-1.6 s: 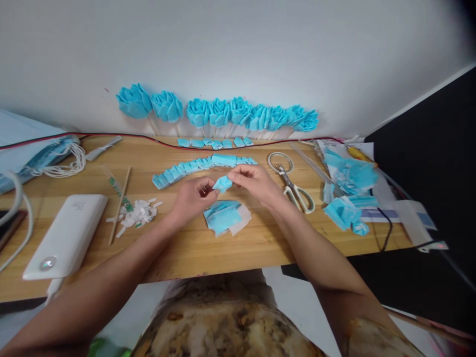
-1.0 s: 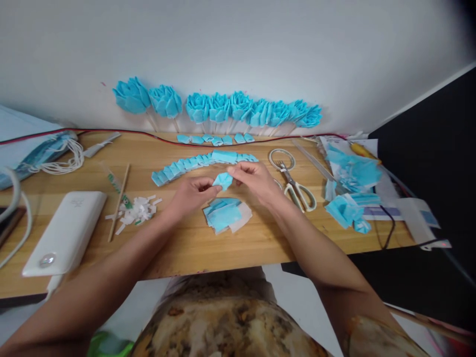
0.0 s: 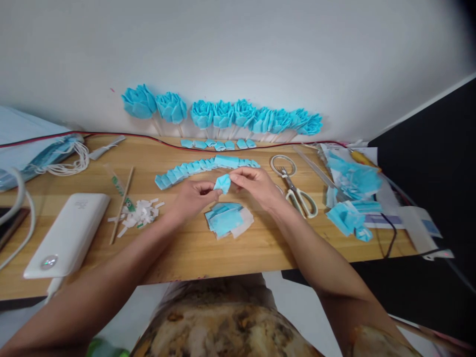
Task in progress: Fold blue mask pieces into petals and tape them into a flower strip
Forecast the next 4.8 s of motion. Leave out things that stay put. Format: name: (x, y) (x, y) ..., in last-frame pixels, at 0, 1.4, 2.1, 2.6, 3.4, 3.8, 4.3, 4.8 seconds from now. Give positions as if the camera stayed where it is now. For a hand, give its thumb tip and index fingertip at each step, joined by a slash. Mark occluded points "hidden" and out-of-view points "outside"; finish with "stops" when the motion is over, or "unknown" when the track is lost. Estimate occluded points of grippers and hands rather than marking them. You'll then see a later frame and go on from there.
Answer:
folded blue mask petal: (222, 183) (225, 175) (216, 187) (216, 187) (217, 189) (220, 191) stops
left hand: (224, 191)/(216, 201) (223, 184)/(219, 191) (217, 181)/(212, 189) (217, 181)/(215, 186) (218, 184)/(216, 187) (220, 186)/(221, 191) (218, 187)/(217, 192) (218, 182)/(215, 194)
right hand: (229, 176)/(228, 181) (230, 179)/(237, 184) (225, 192)/(226, 193) (229, 180)/(226, 183) (228, 181)/(227, 187) (228, 185)/(228, 189) stops

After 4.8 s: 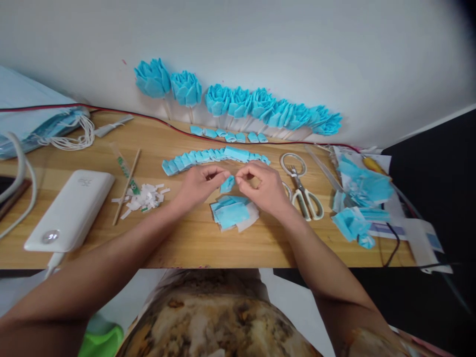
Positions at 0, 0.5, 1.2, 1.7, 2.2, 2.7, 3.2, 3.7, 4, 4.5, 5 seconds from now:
folded blue mask petal: (228, 184) (228, 185) (230, 185) (234, 177) (231, 178) (230, 180) (238, 172) (234, 174) (232, 171) (229, 164) (225, 159)
left hand: (229, 174)/(225, 185) (230, 179)/(226, 183) (232, 174)/(227, 178) (238, 185)/(227, 187) (232, 184)/(222, 187) (233, 184)/(221, 189) (237, 181)/(235, 180) (233, 181)/(223, 186) (232, 178)/(223, 184) (228, 174)/(218, 180) (222, 169)/(215, 175)
right hand: (240, 179)/(240, 184) (239, 181)/(239, 186) (237, 179)/(237, 183) (243, 173)/(244, 177) (241, 171)/(240, 178) (237, 173)/(238, 179) (249, 162)/(249, 171) (251, 158)/(245, 165) (250, 159)/(239, 160) (264, 152)/(260, 137) (327, 148)/(319, 136)

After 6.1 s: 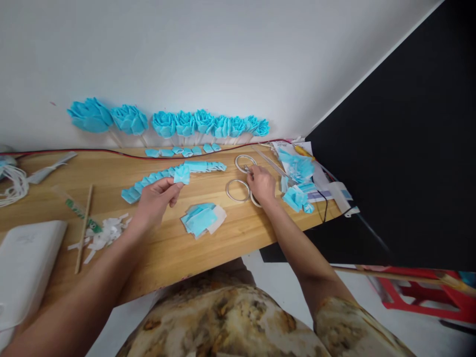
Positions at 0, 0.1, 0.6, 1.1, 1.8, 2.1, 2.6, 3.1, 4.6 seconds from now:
folded blue mask petal: (181, 175) (182, 174) (182, 174) (184, 176) (186, 180) (187, 181) stops
left hand: (183, 185)/(177, 191) (183, 185)/(178, 191) (182, 185)/(177, 191) (184, 186)/(179, 191) (187, 187)/(179, 197) (188, 189)/(181, 196) (189, 189)/(180, 198) (189, 190)/(181, 197) (192, 189)/(187, 196)
right hand: (250, 174)/(249, 172) (250, 174)/(248, 171) (254, 175)/(250, 175) (255, 171)/(252, 172) (211, 176)/(205, 180) (206, 175)/(199, 178) (202, 177)/(196, 180) (200, 179)/(193, 181) (195, 181)/(190, 161)

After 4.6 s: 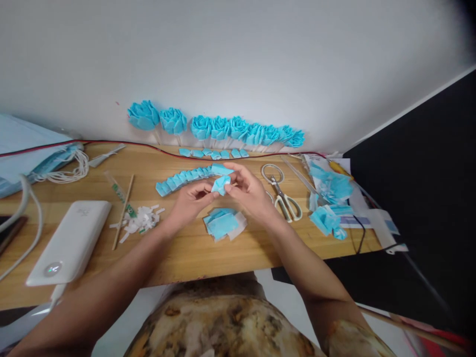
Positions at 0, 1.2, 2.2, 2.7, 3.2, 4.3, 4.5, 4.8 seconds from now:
folded blue mask petal: (220, 185) (225, 185) (218, 202) (218, 219) (218, 216) (220, 209) stops
left hand: (221, 194)/(215, 199) (221, 195)/(214, 198) (219, 199)/(213, 202) (224, 210)/(219, 214) unknown
right hand: (225, 186)/(223, 165) (266, 189)/(262, 184) (226, 213)/(224, 203) (227, 215)/(218, 213) (227, 214)/(223, 215) (227, 207)/(223, 209) (225, 207)/(225, 211) (223, 206)/(219, 203)

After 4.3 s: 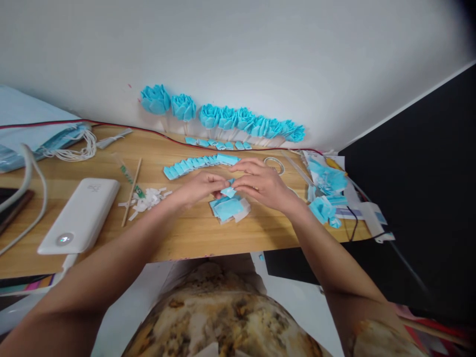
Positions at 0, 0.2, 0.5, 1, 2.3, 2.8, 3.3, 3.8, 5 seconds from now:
folded blue mask petal: (229, 189) (228, 189) (228, 189) (230, 183) (227, 173) (222, 164) (221, 164) (219, 160) (215, 160)
small white tape piece: hidden hidden hidden hidden hidden hidden (279, 175) (260, 168) (219, 162)
left hand: (232, 184)/(227, 193) (230, 184)/(227, 192) (231, 183)/(228, 191) (236, 190)/(234, 188) (228, 180)/(218, 185) (223, 173)/(215, 180) (222, 172)/(214, 180) (222, 167)/(213, 177) (216, 167)/(211, 175)
right hand: (237, 187)/(232, 189) (235, 187)/(234, 191) (231, 186)/(228, 184) (235, 186)/(226, 168) (245, 174)/(239, 161) (278, 178)/(276, 175) (280, 176)/(277, 176) (268, 171)/(264, 170) (220, 168)/(213, 167)

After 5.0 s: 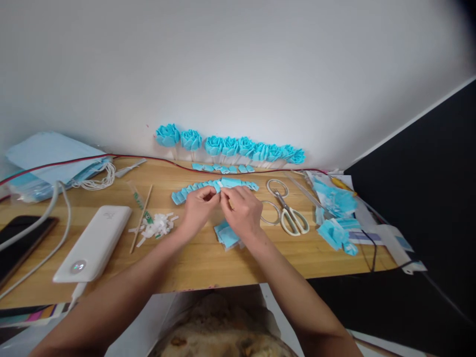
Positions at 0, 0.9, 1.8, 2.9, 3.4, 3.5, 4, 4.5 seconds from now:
folded blue mask petal: (218, 186) (228, 185) (231, 195) (233, 191) (227, 193) (226, 192) (226, 189) (220, 185)
left hand: (220, 193)/(215, 201) (230, 196)/(227, 193) (229, 194)/(227, 197) (231, 197)/(227, 200) (225, 196)/(220, 198) (225, 195)/(220, 197) (225, 194)/(219, 197) (219, 189)/(214, 193)
right hand: (223, 194)/(217, 193) (230, 191)/(225, 173) (233, 193)/(229, 179) (236, 192)/(232, 176) (237, 190)/(231, 177) (234, 192)/(229, 178) (232, 195)/(227, 181) (242, 187)/(237, 185)

